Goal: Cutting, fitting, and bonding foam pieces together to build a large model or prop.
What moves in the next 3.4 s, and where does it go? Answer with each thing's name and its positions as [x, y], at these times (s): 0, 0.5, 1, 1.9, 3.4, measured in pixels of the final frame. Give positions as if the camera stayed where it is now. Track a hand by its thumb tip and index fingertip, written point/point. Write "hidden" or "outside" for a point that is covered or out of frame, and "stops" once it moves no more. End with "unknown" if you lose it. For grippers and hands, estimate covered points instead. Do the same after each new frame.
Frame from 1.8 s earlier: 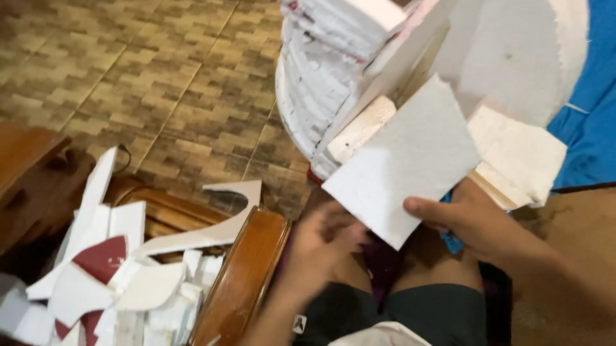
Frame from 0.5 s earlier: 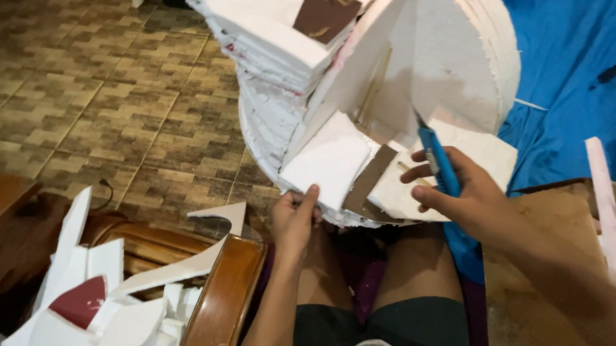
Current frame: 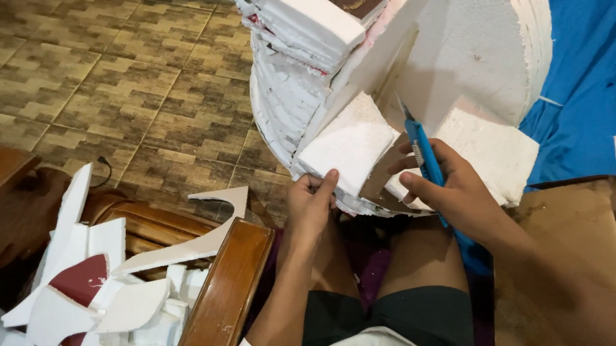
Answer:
white rectangular foam piece: [348, 146] [357, 144] [405, 132] [404, 130] [394, 133]
blue utility knife: [424, 157] [570, 112] outside outside [421, 206]
left hand: [333, 174]/[330, 190] [334, 173]/[332, 189] [331, 169]/[326, 185] [315, 168]/[315, 180] [329, 219]/[331, 217]
right hand: [404, 179]/[402, 153] [582, 90]/[545, 54] outside/[610, 136] outside [432, 202]/[400, 174]

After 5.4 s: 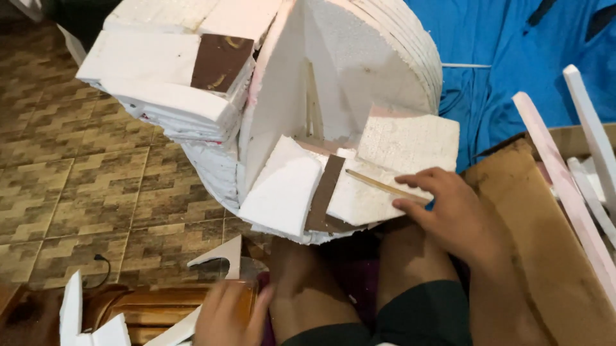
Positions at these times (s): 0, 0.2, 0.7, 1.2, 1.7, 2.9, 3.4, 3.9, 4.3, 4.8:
white rectangular foam piece: [282, 187] [290, 180] [293, 181] [297, 170] [303, 169] [295, 177] [295, 177] [300, 172] stops
translucent hot glue stick: [387, 186] [390, 185] [420, 157] outside outside outside outside outside outside outside
left hand: [276, 279]/[262, 265] [314, 222]/[301, 196] [307, 204]/[312, 185] [319, 211]/[316, 188] [334, 204]/[318, 188] unknown
right hand: [397, 202]/[397, 185] [400, 203]/[401, 184] [427, 164]/[423, 156] outside outside outside outside outside outside outside

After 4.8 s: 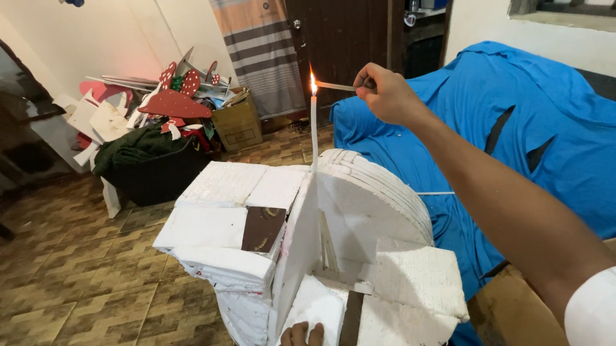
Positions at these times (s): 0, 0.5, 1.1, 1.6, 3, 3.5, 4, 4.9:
white rectangular foam piece: [315, 308] [315, 308] [315, 307] [314, 309] [314, 309] [313, 307] [304, 310] [296, 329]
translucent hot glue stick: [347, 87] [349, 88] [349, 90] [349, 90] [348, 87] [355, 101] [440, 166] [430, 263]
left hand: [318, 332]/[320, 331] [319, 330]/[319, 329] [318, 326]/[316, 326] [318, 328]/[318, 326] outside/[323, 325] [353, 339]/[322, 320] outside/[314, 311] outside/[304, 320]
right hand: [357, 92]/[357, 88] [359, 93]/[359, 89] [357, 95]/[358, 90] [358, 95]/[359, 91] [358, 93]/[359, 88] [365, 110]/[366, 104] [459, 190]/[460, 180] [455, 281]/[453, 276]

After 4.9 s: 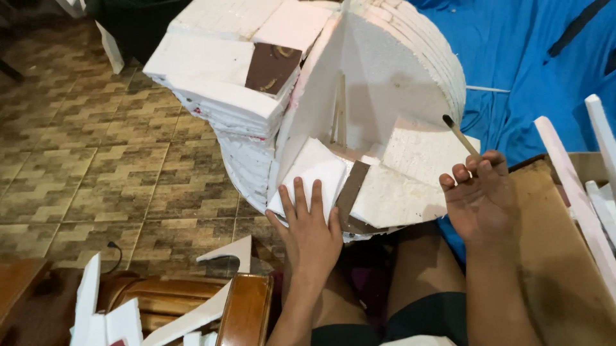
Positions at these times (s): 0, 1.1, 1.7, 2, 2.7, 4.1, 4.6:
white rectangular foam piece: [311, 179] [326, 184] [348, 192] [355, 196] [356, 199] stops
translucent hot glue stick: [468, 144] [467, 161] [424, 186] [421, 187] [454, 171] [456, 175] [463, 199]
left hand: [336, 211]/[317, 182] [330, 224]/[320, 187] [311, 233]/[338, 190] [319, 239]/[339, 200] [314, 239]/[341, 198] [314, 242]/[343, 201] [314, 241]/[344, 203]
right hand: [488, 166]/[489, 159] [498, 185]/[490, 166] [432, 193]/[428, 179] [426, 195]/[424, 180] [453, 179]/[455, 163] [455, 183]/[458, 169] [463, 210]/[471, 193]

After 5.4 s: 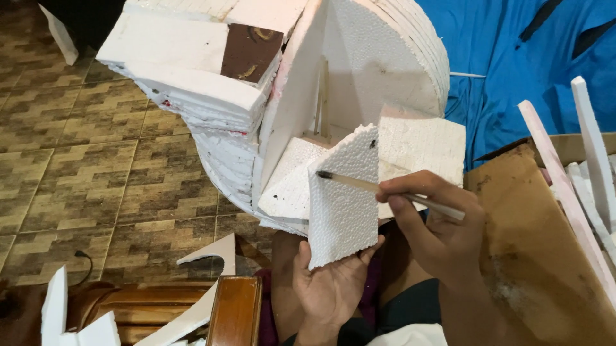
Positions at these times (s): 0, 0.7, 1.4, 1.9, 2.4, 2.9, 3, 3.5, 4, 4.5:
white rectangular foam piece: [344, 198] [342, 198] [327, 188] [328, 187] [334, 189] [325, 188] [323, 186] [326, 188] stops
translucent hot glue stick: [391, 193] [397, 178] [395, 244] [376, 246] [384, 235] [426, 226] [434, 225] [423, 230] [436, 230] [434, 217]
left hand: [303, 243]/[332, 206] [302, 243]/[332, 205] [294, 232]/[322, 192] [295, 233]/[325, 204] [300, 235]/[325, 194] [288, 233]/[318, 190] stops
right hand: [390, 202]/[386, 187] [395, 190]/[393, 175] [386, 253]/[382, 243] [374, 257]/[370, 248] [375, 232]/[387, 239] [417, 236]/[419, 219] [428, 234]/[426, 222] [421, 243]/[414, 231] [427, 242]/[424, 229] [426, 230]/[424, 218]

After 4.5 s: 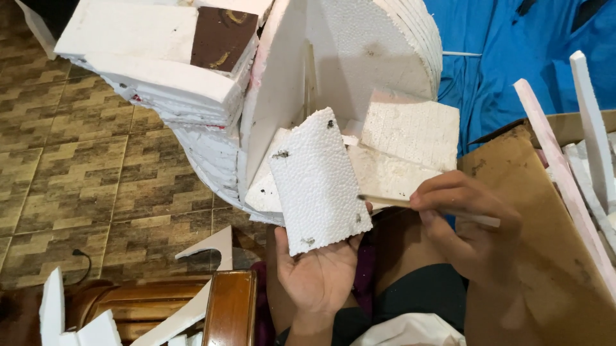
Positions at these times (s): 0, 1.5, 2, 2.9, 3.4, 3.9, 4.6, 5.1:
white rectangular foam piece: [320, 183] hidden hidden [297, 202] [299, 199] [312, 185] [316, 189] [319, 191]
translucent hot glue stick: [429, 208] outside outside outside outside [423, 167] [393, 180] [383, 193]
right hand: [421, 220]/[418, 208] outside outside outside outside [455, 151]/[436, 149] [399, 189]/[400, 173] [382, 203]/[384, 191]

